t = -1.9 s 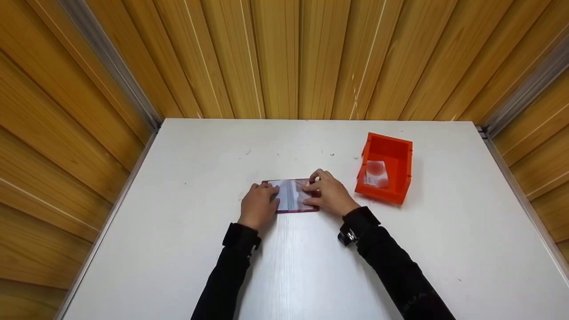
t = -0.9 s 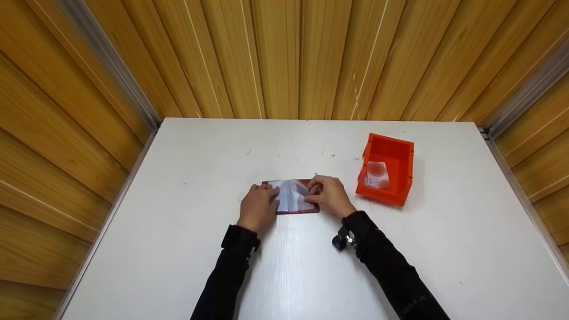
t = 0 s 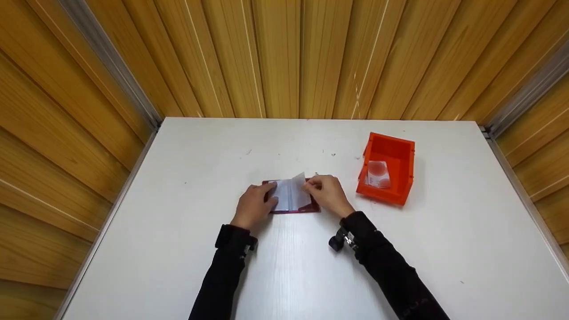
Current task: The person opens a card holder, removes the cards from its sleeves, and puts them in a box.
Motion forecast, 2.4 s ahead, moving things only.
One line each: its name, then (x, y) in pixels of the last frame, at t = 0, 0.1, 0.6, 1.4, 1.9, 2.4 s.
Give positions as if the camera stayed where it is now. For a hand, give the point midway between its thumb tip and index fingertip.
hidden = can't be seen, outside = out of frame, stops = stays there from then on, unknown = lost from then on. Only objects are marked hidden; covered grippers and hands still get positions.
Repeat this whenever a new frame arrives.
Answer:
right hand: (308, 190) (303, 188) (291, 200) (313, 196) stops

